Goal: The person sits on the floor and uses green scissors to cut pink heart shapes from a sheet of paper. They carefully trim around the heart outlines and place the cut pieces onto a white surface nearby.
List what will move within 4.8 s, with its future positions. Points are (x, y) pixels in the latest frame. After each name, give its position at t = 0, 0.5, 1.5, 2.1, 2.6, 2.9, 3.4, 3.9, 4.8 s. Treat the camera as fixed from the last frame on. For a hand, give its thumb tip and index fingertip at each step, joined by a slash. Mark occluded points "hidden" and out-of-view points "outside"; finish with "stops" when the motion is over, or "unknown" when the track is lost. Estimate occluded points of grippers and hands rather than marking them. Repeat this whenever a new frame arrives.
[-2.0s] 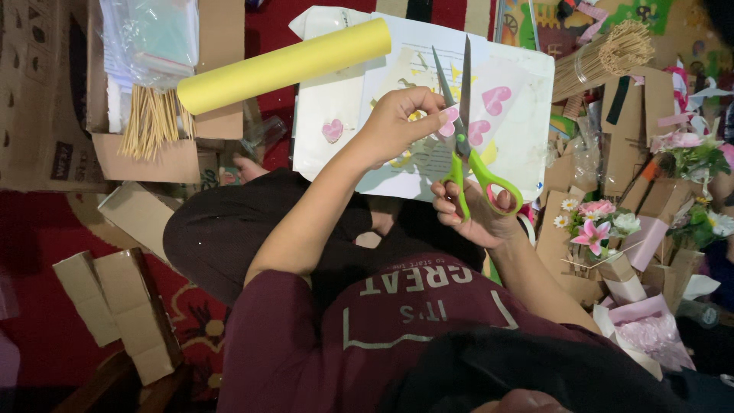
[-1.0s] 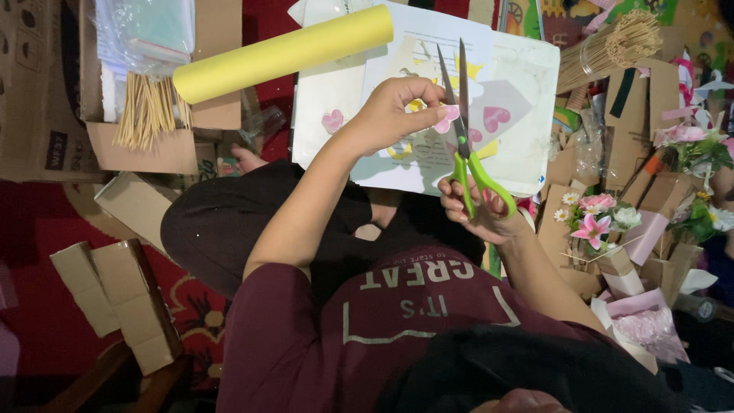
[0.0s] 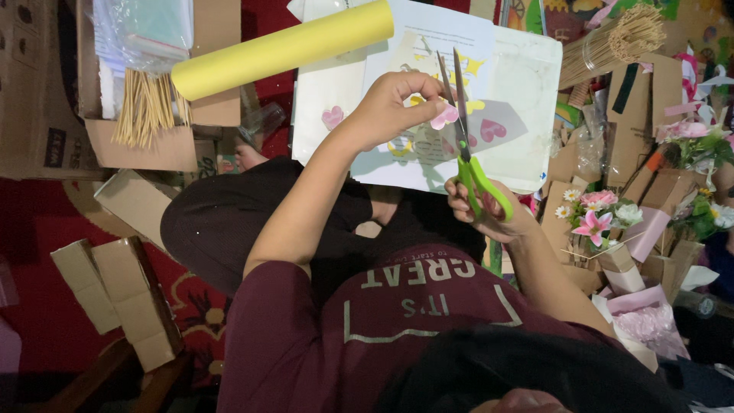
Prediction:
green-handled scissors: (463, 148) (463, 151) (460, 146) (476, 132) (551, 119) (522, 111) (561, 107) (558, 129) (554, 134)
yellow-backed sheet printed with pink hearts: (486, 127) (482, 129) (477, 124) (460, 97) (454, 97) (462, 93) (512, 76) (518, 89) (512, 94)
pink paper heart cutout: (444, 116) (441, 117) (439, 113) (431, 113) (441, 115) (444, 118) (441, 104) (305, 146) (248, 156)
left hand: (443, 106)/(432, 114) (443, 105)/(434, 114) (436, 101)/(433, 110) (433, 100)/(437, 101) (442, 108)/(441, 114) (444, 109)/(445, 115) (436, 97)/(443, 94) (309, 146)/(291, 117) (247, 160)/(238, 145)
right hand: (473, 190)/(464, 198) (466, 194)/(467, 199) (482, 194)/(461, 193) (455, 179)/(463, 161) (510, 132)/(513, 127) (489, 131)/(500, 124) (521, 110)/(531, 114) (549, 109)/(557, 138) (540, 111)/(548, 124)

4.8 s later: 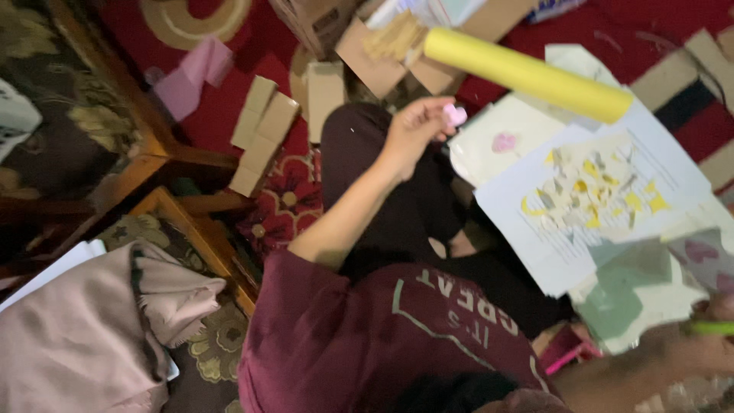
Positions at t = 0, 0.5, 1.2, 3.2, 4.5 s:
green-handled scissors: (716, 328) (733, 330) outside (636, 300) (631, 202)
yellow-backed sheet printed with pink hearts: (704, 259) (721, 267) outside (639, 251) (617, 268)
pink paper heart cutout: (455, 115) (478, 132) (513, 138) stops
left hand: (447, 118)/(452, 103) (470, 129)/(478, 120) (522, 136)/(512, 136) (572, 214)/(599, 194) (559, 267)/(544, 257)
right hand: (719, 297)/(719, 314) outside/(725, 312) outside (613, 297)/(620, 293) (597, 228)/(599, 223)

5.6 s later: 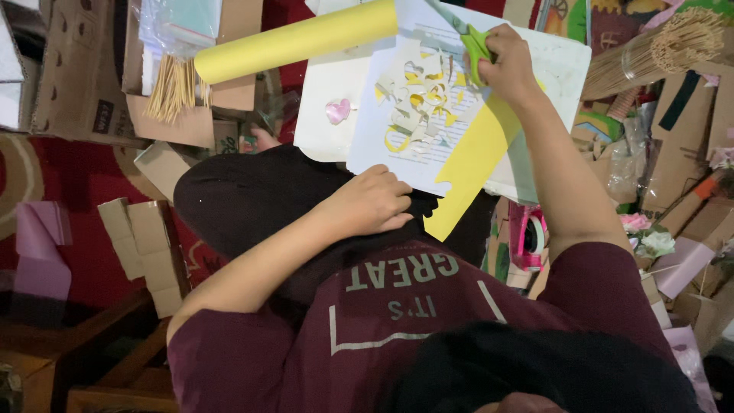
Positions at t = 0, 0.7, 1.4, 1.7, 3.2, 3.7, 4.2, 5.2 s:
green-handled scissors: (466, 33) (526, 40) (607, 158) (551, 158) (580, 223) (588, 169) (532, 196) (519, 167)
yellow-backed sheet printed with pink hearts: (476, 155) (476, 155) (517, 126) (482, 140) (234, 293) (414, 154) (512, 87) (503, 99)
left hand: (411, 218)/(391, 210) (416, 199)/(416, 196) (448, 185)/(467, 168) (436, 143)/(448, 113) (367, 261)/(327, 291) (464, 199)/(451, 162) (537, 128)/(540, 76) (536, 135)/(531, 83)
right hand: (484, 63)/(496, 66) (499, 43)/(500, 43) (552, 177)/(546, 177) (520, 186)/(497, 174) (535, 264)/(518, 225) (537, 212)/(529, 186) (521, 256)/(492, 209) (509, 233)/(486, 177)

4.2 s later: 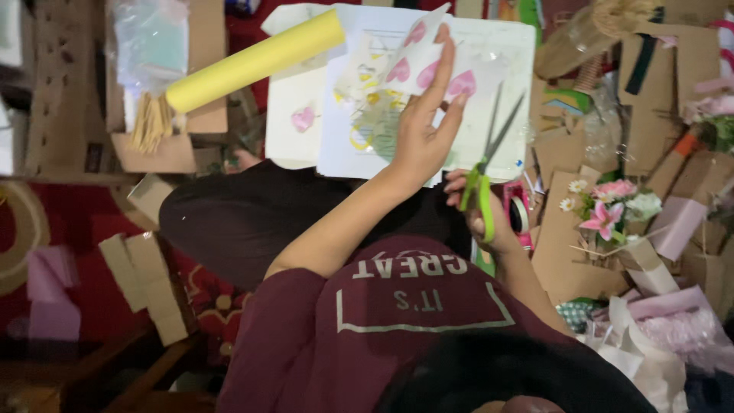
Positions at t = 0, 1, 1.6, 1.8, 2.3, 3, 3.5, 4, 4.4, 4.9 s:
green-handled scissors: (482, 168) (465, 142) (463, 135) (463, 133) (462, 129) (464, 131) (466, 136) stops
yellow-backed sheet printed with pink hearts: (424, 63) (419, 76) (417, 77) (416, 75) (411, 71) (414, 66) (416, 63) (415, 64) (414, 61) (410, 57)
left hand: (461, 98)/(446, 49) (460, 104)/(440, 56) (458, 105)/(434, 56) (457, 102)/(428, 54) (454, 98)/(421, 50) (454, 96)/(427, 43) (452, 98)/(448, 39) (451, 97)/(453, 35) (450, 95)/(456, 34) (449, 95)/(448, 19)
right hand: (477, 225)/(451, 188) (463, 204)/(439, 158) (464, 200)/(438, 153) (466, 198)/(440, 173) (465, 190)/(438, 175) (465, 189)/(442, 180) (470, 193)/(447, 185) stops

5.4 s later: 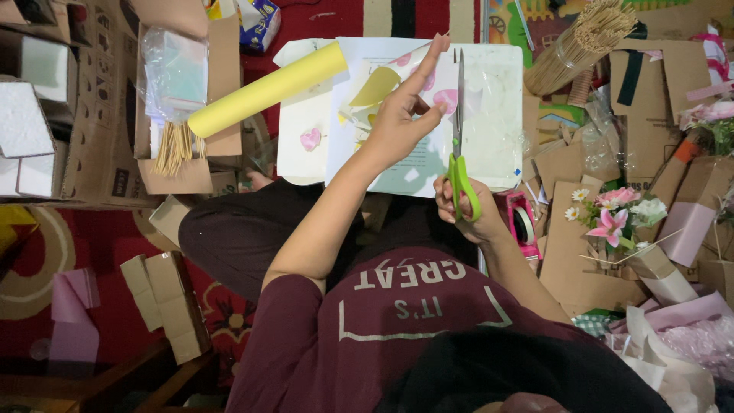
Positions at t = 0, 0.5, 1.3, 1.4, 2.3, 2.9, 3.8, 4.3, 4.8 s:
green-handled scissors: (456, 147) (464, 156) (459, 167) (456, 164) (445, 156) (444, 151) stops
yellow-backed sheet printed with pink hearts: (406, 71) (434, 62) (439, 78) (436, 80) (450, 73) (452, 83) stops
left hand: (441, 107)/(438, 37) (448, 101)/(451, 52) (426, 125)/(455, 51) (426, 126)/(446, 37) (426, 110)/(430, 119) (433, 121)/(436, 127) stops
right hand: (461, 200)/(447, 197) (460, 209)/(443, 200) (483, 213)/(456, 209) (475, 212)/(452, 207) (445, 210)/(426, 195) (456, 203)/(420, 190) (457, 204)/(424, 181) stops

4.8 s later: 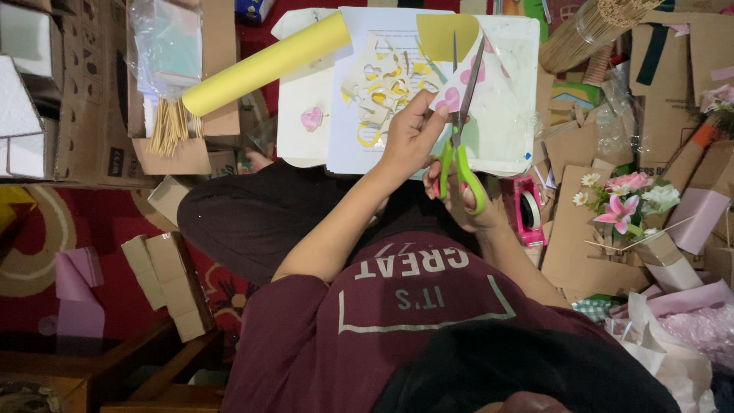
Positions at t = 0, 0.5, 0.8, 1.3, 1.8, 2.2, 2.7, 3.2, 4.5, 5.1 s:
green-handled scissors: (455, 135) (456, 133) (456, 132) (458, 133) (457, 131) (457, 133) (455, 133) (459, 130) (449, 134) (447, 122)
yellow-backed sheet printed with pink hearts: (466, 62) (464, 59) (464, 58) (465, 57) (469, 58) (470, 59) (470, 58) (474, 69) (463, 89) (462, 84)
left hand: (442, 109)/(446, 116) (441, 107)/(445, 116) (441, 106)/(444, 113) (439, 104)/(443, 114) (443, 102)/(447, 109) (440, 100)/(446, 108) (440, 100)/(444, 107) (444, 109)/(444, 117) (432, 93)/(433, 106) (432, 93)/(429, 103)
right hand: (464, 190)/(431, 171) (463, 193)/(434, 173) (465, 191)/(439, 175) (463, 186)/(443, 179) (462, 187)/(445, 182) (460, 185)/(445, 183) (461, 186)/(446, 184) (468, 185)/(448, 180) (455, 192)/(435, 177) (463, 174)/(432, 168)

